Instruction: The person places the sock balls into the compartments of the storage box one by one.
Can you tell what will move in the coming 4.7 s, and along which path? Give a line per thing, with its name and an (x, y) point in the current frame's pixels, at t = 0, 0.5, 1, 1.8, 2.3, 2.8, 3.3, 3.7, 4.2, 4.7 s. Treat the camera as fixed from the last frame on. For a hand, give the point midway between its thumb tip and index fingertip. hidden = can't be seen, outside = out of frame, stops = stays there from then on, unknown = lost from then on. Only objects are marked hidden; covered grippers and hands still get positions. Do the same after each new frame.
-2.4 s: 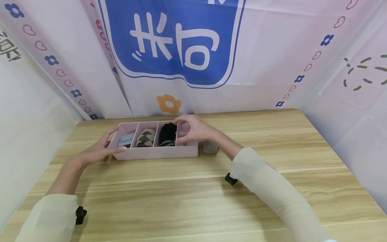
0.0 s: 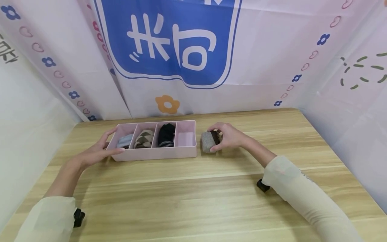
gray and brown sock ball: (210, 142) (210, 141) (208, 126) (192, 124) (188, 125) (184, 131) (185, 135) stops
right hand: (204, 140) (204, 139) (201, 126) (186, 124) (182, 125) (177, 131) (178, 135) (179, 138) (179, 136) (214, 131)

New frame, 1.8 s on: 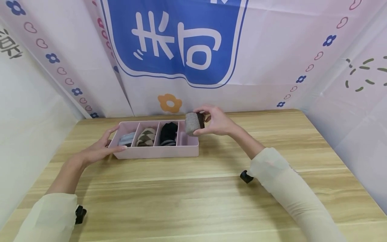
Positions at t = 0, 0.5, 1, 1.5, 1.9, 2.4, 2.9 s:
gray and brown sock ball: (195, 123) (191, 124) (187, 130) (187, 134) stops
right hand: (189, 123) (185, 124) (180, 130) (180, 135) (181, 137) (182, 135) (217, 131)

